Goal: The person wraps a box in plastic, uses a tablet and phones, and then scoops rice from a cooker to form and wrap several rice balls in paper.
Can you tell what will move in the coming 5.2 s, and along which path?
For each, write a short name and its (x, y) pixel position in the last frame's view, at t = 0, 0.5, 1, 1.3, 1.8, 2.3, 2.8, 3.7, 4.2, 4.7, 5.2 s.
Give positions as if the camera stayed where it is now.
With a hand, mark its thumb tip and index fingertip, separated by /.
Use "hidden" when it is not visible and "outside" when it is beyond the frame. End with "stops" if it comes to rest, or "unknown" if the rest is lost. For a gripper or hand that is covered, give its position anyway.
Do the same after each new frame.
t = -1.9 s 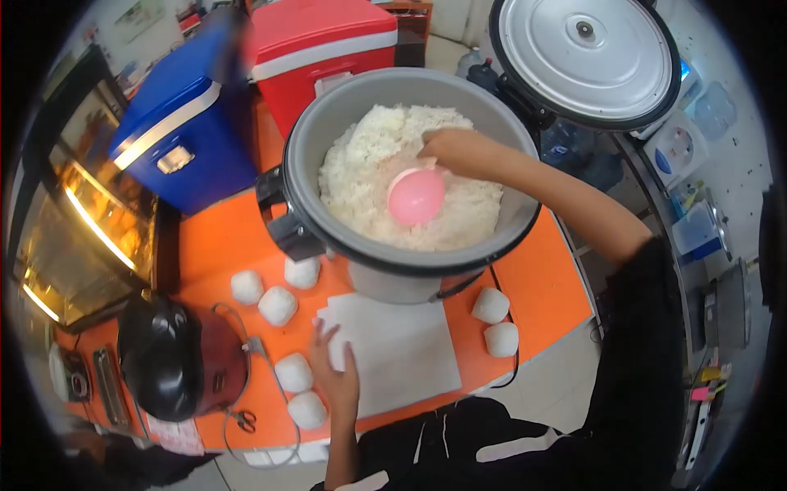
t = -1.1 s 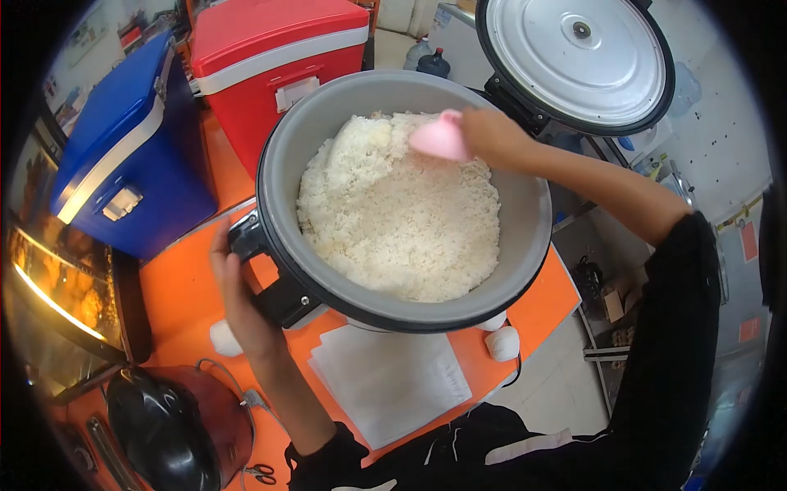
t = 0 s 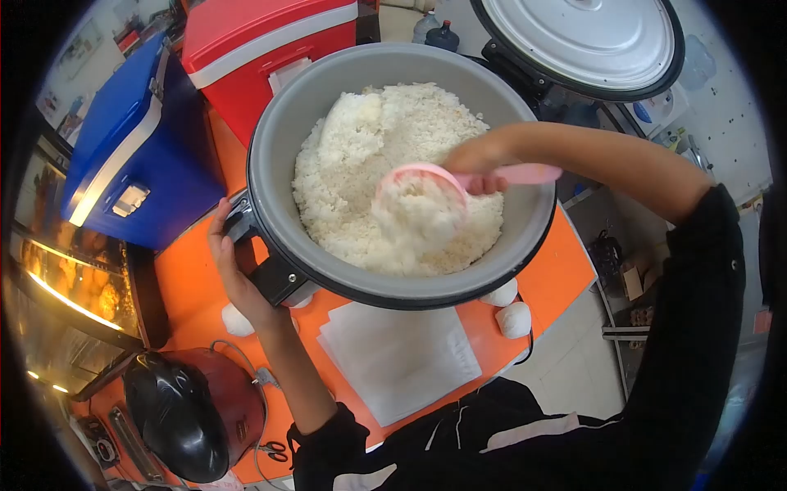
pink plastic rice scoop: (428, 194) (396, 185) (386, 243) (385, 240) (363, 229) (425, 195) (461, 332) (402, 353) (447, 197) (411, 189) (411, 189)
white wrapping paper sheet: (402, 358) (402, 358) (402, 358) (402, 358) (402, 358) (402, 358) (402, 358) (402, 358) (405, 361) (407, 366) (424, 379)
round mound of rice: hidden hidden hidden hidden hidden (422, 223) (460, 356) (418, 362) (402, 364) (404, 367) (423, 383)
left hand: (223, 237)/(230, 201) (225, 239)/(231, 201) (221, 238)/(228, 201) (224, 238)/(229, 202) (221, 235)/(226, 202) (226, 288)/(206, 264) (414, 399)/(384, 383) (426, 411)/(374, 402) (407, 421)/(404, 413) (412, 408)/(368, 401) (397, 433)/(409, 423)
right hand: (427, 182)/(452, 207) (423, 165)/(416, 167) (413, 219)/(413, 225) (417, 209)/(416, 234) (393, 237)/(397, 239) (449, 195)/(472, 217) (471, 354)/(448, 362) (423, 386)/(424, 359) (463, 239)/(451, 212) (435, 398)/(428, 394) (487, 393)/(476, 389)

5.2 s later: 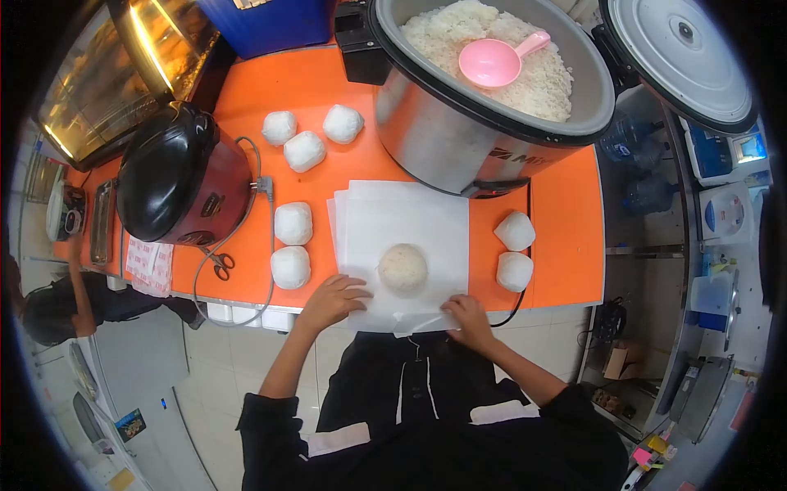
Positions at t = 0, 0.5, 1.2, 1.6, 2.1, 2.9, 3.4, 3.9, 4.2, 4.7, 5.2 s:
white wrapping paper sheet: (403, 269) (406, 263) (404, 253) (409, 262) (406, 263) (403, 251) (405, 247) (403, 240) (422, 243) (554, 256) (549, 248)
left hand: (345, 304)/(363, 299) (360, 268)/(352, 275) (432, 306)/(407, 269) (426, 305)/(407, 273) (391, 285)/(378, 253) (379, 256)/(382, 232) (378, 247)/(387, 218) (404, 268)/(381, 232) (421, 247)/(400, 214) (466, 256)/(418, 213) (278, 111)/(258, 89)
right hand: (452, 323)/(445, 309) (455, 269)/(462, 264) (405, 223)/(406, 211) (414, 287)/(403, 267) (411, 298)/(427, 268) (434, 248)/(442, 238) (426, 252)/(425, 237) (398, 252)/(422, 220) (430, 246)/(431, 220) (561, 252)/(568, 253) (556, 54)/(540, 39)

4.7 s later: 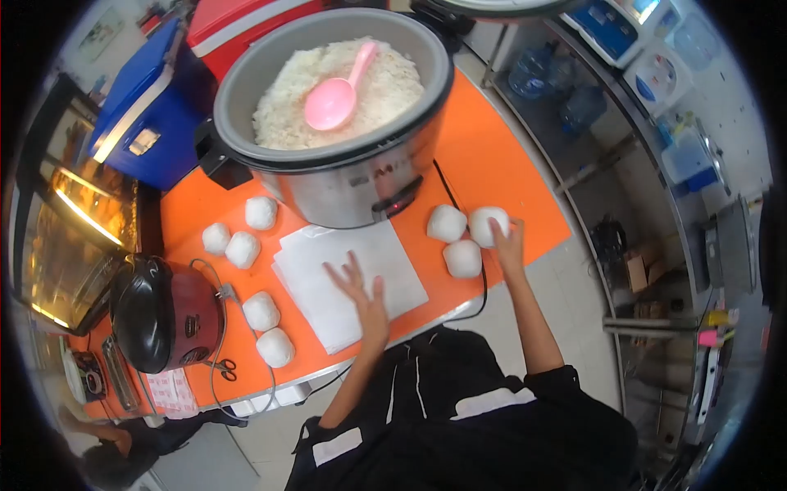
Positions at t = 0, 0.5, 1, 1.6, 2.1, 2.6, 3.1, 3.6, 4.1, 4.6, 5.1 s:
pink plastic rice scoop: (334, 101) (332, 102) (366, 90) (391, 141) (319, 158) (346, 106) (328, 158) (336, 132) (378, 120) (354, 267) (349, 278)
round mound of rice: hidden hidden hidden hidden hidden hidden hidden (297, 131) (334, 124) hidden hidden
left hand: (385, 277)/(330, 262) (187, 243)/(170, 231) (185, 158)/(181, 145) (196, 140)/(194, 122) (195, 143)/(197, 123) (199, 145)/(201, 127) (199, 149)/(202, 129) (199, 150)/(203, 129) (340, 319)/(319, 301) (362, 333)/(318, 310) (355, 341)/(323, 312)
right hand: (493, 219)/(503, 215) (365, 61)/(346, 58) (377, 67)/(368, 55) (364, 109)/(380, 112) (295, 123)/(314, 137) (333, 79)/(352, 81) (307, 117)/(324, 130) (314, 88)/(332, 109) (349, 108)/(341, 143) (354, 263)/(368, 253) (353, 297)/(358, 270)

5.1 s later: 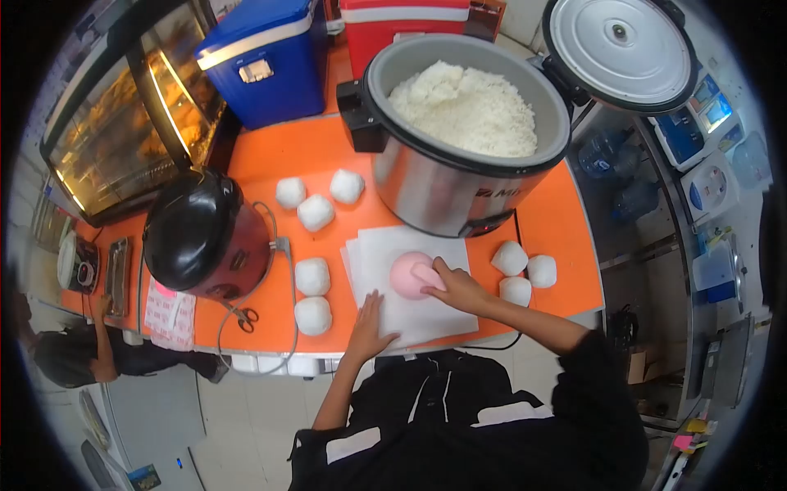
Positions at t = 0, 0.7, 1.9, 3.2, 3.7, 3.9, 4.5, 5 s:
pink plastic rice scoop: (414, 275) (490, 136) stops
white wrapping paper sheet: (417, 284) (415, 284) (418, 298) (413, 291) (422, 304) (418, 305) (417, 294) (417, 287)
left hand: (397, 335)/(379, 298) (384, 317)/(383, 307) (370, 300)/(366, 307) (448, 323)/(420, 292) (411, 331)/(412, 304) (400, 323)/(397, 301) (400, 304)/(399, 296) (399, 280)/(415, 267)
right hand: (423, 291)/(433, 269) (407, 321)/(408, 313) (461, 288)/(463, 292) (420, 277)/(414, 273) (418, 335)/(420, 309) (431, 331)/(441, 305) (439, 302)/(443, 298) (440, 284)/(436, 279)

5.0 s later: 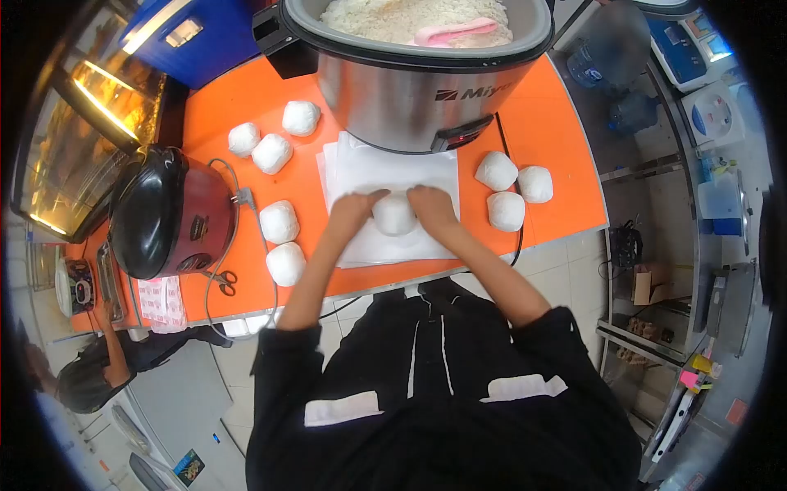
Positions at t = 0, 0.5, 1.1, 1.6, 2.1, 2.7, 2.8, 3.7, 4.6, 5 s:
pink plastic rice scoop: (451, 32) (451, 32) (451, 32) (451, 32) (434, 54) (398, 55) (371, 64) (425, 31) (407, 86) (443, 55)
white wrapping paper sheet: (393, 214) (394, 221) (415, 210) (550, 222) stops
left hand: (370, 210)/(386, 193) (386, 241)/(372, 205) (409, 210)/(392, 191) (430, 205)/(409, 175) (389, 239)/(384, 210) (263, 2)/outside (267, 4)/outside (259, 17)/outside (255, 23)/(254, 4) (239, 42)/(231, 30)
right hand: (418, 207)/(413, 202) (416, 233)/(416, 205) (425, 219)/(419, 184) (555, 224)/(565, 227) (489, 7)/outside (408, 12)/(423, 31) (375, 15)/(392, 32) outside/(444, 6) (393, 19)/(417, 45) (425, 16)/(446, 26)

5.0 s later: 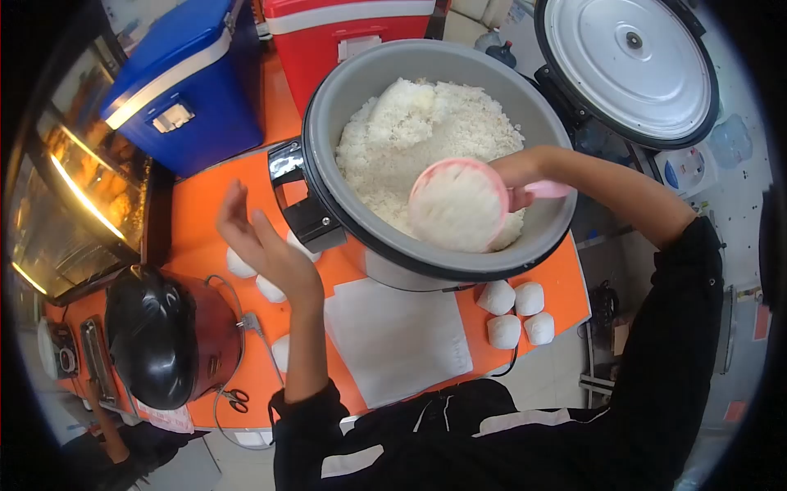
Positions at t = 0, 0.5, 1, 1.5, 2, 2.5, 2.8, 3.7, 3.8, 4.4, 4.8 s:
pink plastic rice scoop: (462, 201) (466, 310) (398, 329) (394, 341) (494, 200) stops
white wrapping paper sheet: (400, 341) (400, 341) (400, 341) (400, 341) (399, 352) (401, 352) (414, 370) (405, 361) (404, 358) (395, 348) (395, 351)
round mound of rice: (455, 209) (465, 354) (431, 352) (411, 350) (397, 348) (397, 348) (411, 370) (404, 368) stops
left hand: (260, 210)/(246, 186) (398, 378)/(372, 361) (404, 386)/(364, 367) (387, 396)/(355, 378) (378, 403)/(377, 398) (385, 383)/(349, 372) (380, 395)/(370, 380) (406, 389)/(389, 377) (438, 391)/(416, 373) (451, 382)/(416, 369) (442, 382)/(404, 371)
right hand: (467, 190)/(489, 209) (468, 350)/(474, 376) (412, 350)/(423, 338) (424, 382)/(427, 351) (462, 307)/(460, 291) (418, 389)/(413, 385) (434, 407)/(427, 403) (421, 335)/(420, 319) (393, 321)/(386, 307) (393, 326)/(385, 311) (400, 350)/(390, 337)

